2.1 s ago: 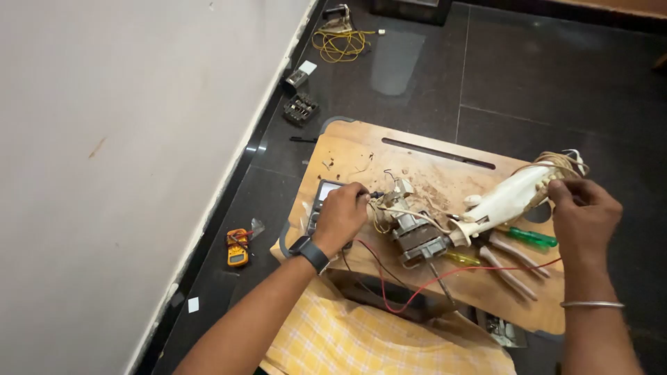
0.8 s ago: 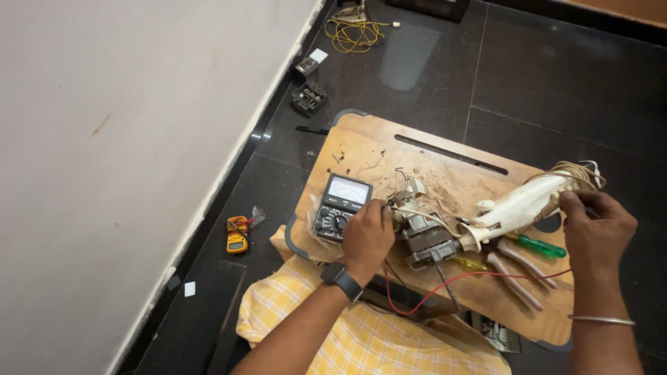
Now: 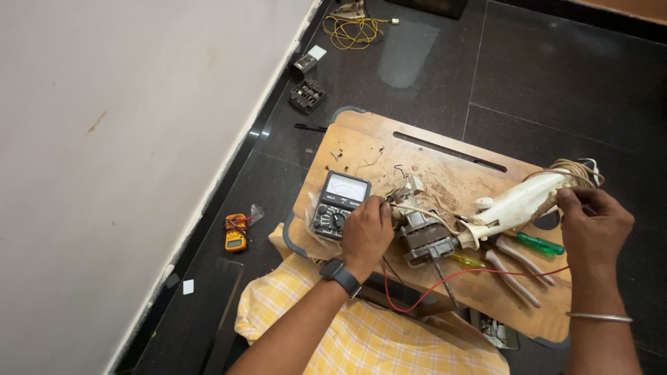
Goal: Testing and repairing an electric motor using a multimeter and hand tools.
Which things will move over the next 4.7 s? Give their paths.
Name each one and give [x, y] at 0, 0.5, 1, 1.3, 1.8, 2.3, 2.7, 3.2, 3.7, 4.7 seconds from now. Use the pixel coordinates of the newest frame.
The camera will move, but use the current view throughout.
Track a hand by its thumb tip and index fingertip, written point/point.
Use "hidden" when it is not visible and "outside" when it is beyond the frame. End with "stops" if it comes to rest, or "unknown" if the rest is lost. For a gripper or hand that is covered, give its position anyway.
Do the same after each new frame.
black test probe with lead: [387, 200] [387, 200] [388, 201] [387, 204] [386, 199] [387, 199] [389, 199] [455, 197] [538, 196] [536, 193]
left hand: [389, 204]/[383, 205] [387, 202]/[382, 203] [388, 204]/[379, 207] [387, 210]/[379, 212] [388, 206]/[379, 209] [388, 205]/[379, 209] [387, 207]/[379, 209] [377, 201]/[371, 200] [532, 201]/[524, 204] [530, 196]/[524, 197]

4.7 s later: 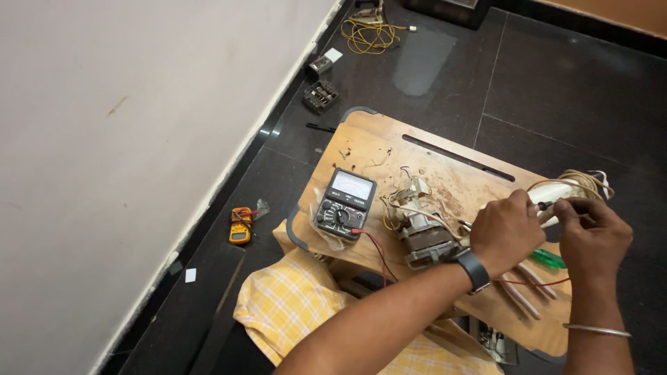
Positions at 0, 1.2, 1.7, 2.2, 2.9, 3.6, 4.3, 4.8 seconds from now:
black test probe with lead: [541, 206] [438, 197] [488, 204] [522, 198] [522, 200] [517, 201] [518, 201] [531, 205]
cream power plug: hidden hidden [548, 218] [550, 217] [539, 218] [535, 221] [539, 219] [549, 216]
left hand: [534, 209]/[528, 209] [430, 204]/[429, 209] [481, 208]/[473, 207] [513, 198]/[510, 197] [512, 202]/[510, 202] [507, 202]/[504, 203] [510, 204]/[506, 203] [522, 207]/[518, 206]
right hand: [562, 204]/[564, 206] [564, 205]/[567, 204] [561, 202]/[559, 199] [564, 207]/[559, 204] [555, 206]/[551, 202] [548, 206]/[543, 205] [548, 205]/[544, 202] [549, 202]/[548, 199]

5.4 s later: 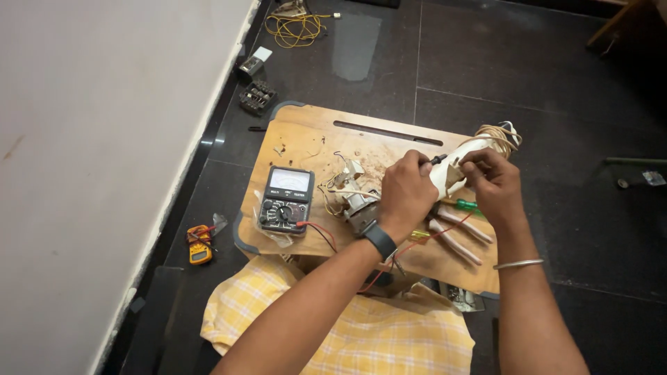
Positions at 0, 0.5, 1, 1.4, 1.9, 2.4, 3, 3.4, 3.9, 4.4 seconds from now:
black analog multimeter: [286, 200] [286, 200] [286, 200] [286, 200] [286, 200] [286, 200] [289, 175] [296, 146] [323, 158] [291, 182]
black test probe with lead: [437, 159] [446, 171] [325, 140] [366, 175] [347, 163] [358, 136] [452, 152] [448, 148] [439, 163] [439, 163]
red test probe with lead: hidden hidden hidden [431, 201] [369, 140] [357, 154] [440, 160] [427, 150] [422, 148] [422, 148]
cream power plug: [455, 174] [464, 171] [476, 205] stops
left hand: [428, 163]/[426, 163] [436, 173]/[437, 174] [323, 152]/[324, 141] [372, 185]/[373, 177] [377, 163]/[377, 179] [315, 185]/[282, 155] [312, 195]/[261, 171] [296, 150]/[311, 170] [325, 165]/[331, 184] [276, 197]/[312, 179]
right hand: [465, 164]/[464, 162] [471, 160]/[469, 159] [483, 154]/[494, 151] [442, 167]/[434, 170] [380, 197]/[380, 165] [450, 148]/[435, 155] [470, 143]/[466, 150] [432, 161]/[487, 115] [363, 214]/[361, 190] [357, 204]/[356, 205]

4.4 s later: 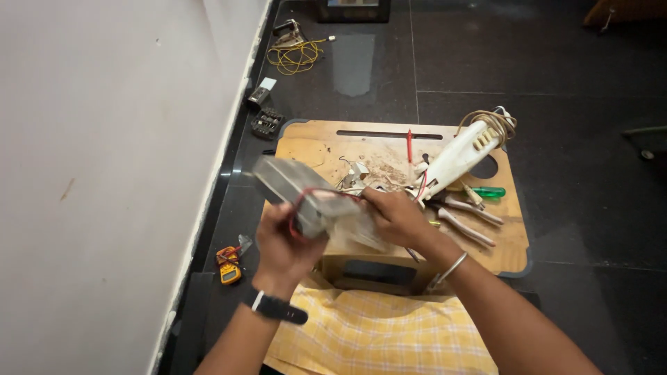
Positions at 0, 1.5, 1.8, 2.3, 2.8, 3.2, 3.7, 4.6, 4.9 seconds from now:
black analog multimeter: [302, 194] [357, 149] [395, 124] [460, 95] [430, 80] [365, 47] [337, 93] [293, 145] [302, 142]
red test probe with lead: [410, 147] [410, 147] [414, 148] [420, 150] [425, 151] [439, 155] [466, 163] [352, 189] [333, 208]
left hand: [289, 205]/[318, 188] [346, 168]/[342, 141] [371, 150]/[374, 130] [443, 149]/[409, 87] [439, 124]/[383, 77] [406, 84]/[320, 53] [368, 116]/[320, 71] [335, 127]/[306, 80] [350, 121]/[293, 87]
right hand: [363, 207]/[363, 208] [363, 202]/[368, 189] [385, 182]/[386, 174] [414, 165]/[410, 145] [451, 141]/[451, 138] [413, 151]/[405, 146] [429, 79]/[434, 77] [381, 142]/[364, 139] [350, 172]/[341, 145]

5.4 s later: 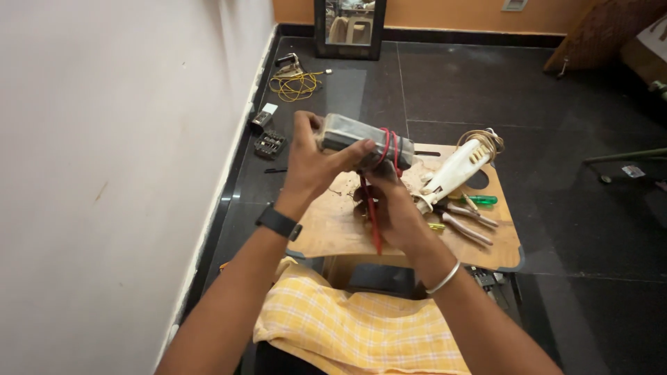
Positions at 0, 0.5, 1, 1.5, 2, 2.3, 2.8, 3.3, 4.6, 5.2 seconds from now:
black analog multimeter: [365, 143] [338, 182] [316, 176] [307, 185] [299, 198] [301, 230] [279, 208] [252, 175] [280, 214] [234, 219]
black test probe with lead: hidden hidden [385, 203] [394, 188] [393, 189] [399, 164] [389, 155] [402, 191] [399, 205] [405, 202]
red test probe with lead: [373, 221] [409, 247] [374, 200] [378, 190] [389, 187] [433, 166] [414, 173] [432, 223] [410, 220] [416, 223]
left hand: [367, 145]/[318, 121] [334, 200]/[329, 171] [292, 174]/[319, 162] [276, 183]/[309, 166] [268, 192]/[297, 180] [277, 215]/[301, 212] [277, 199]/[260, 190] [226, 174]/[215, 178] [242, 190]/[268, 186] [189, 197]/[226, 193]
right hand: [369, 172]/[361, 174] [366, 222]/[366, 213] [379, 214]/[374, 201] [391, 200]/[386, 184] [401, 199]/[398, 184] [419, 171]/[422, 163] [400, 166]/[411, 168] [422, 206]/[416, 187] [379, 134]/[389, 126] [414, 129]/[413, 128]

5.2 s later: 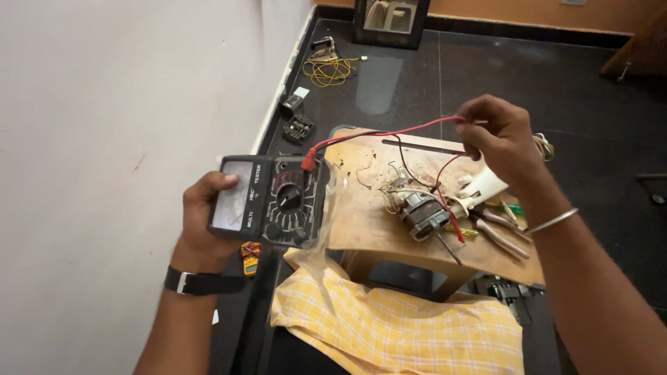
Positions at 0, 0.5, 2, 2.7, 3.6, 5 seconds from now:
black analog multimeter: [270, 201] [247, 161] [284, 132] [248, 173] [222, 163] [308, 118]
black test probe with lead: [444, 203] [448, 252] [410, 252] [423, 236] [576, 178] hidden
red test probe with lead: [455, 226] [521, 199] [478, 203] [489, 200] [556, 198] hidden
left hand: [230, 175]/[265, 174] [193, 143]/[241, 139] [265, 119]/[246, 124] [212, 145]/[247, 156] [189, 136]/[214, 148] [278, 103]/[276, 98]
right hand: [461, 127]/[461, 126] [524, 160]/[526, 158] [437, 158]/[438, 153] [486, 172]/[479, 161] [575, 121]/[599, 133] [411, 175]/[400, 173]

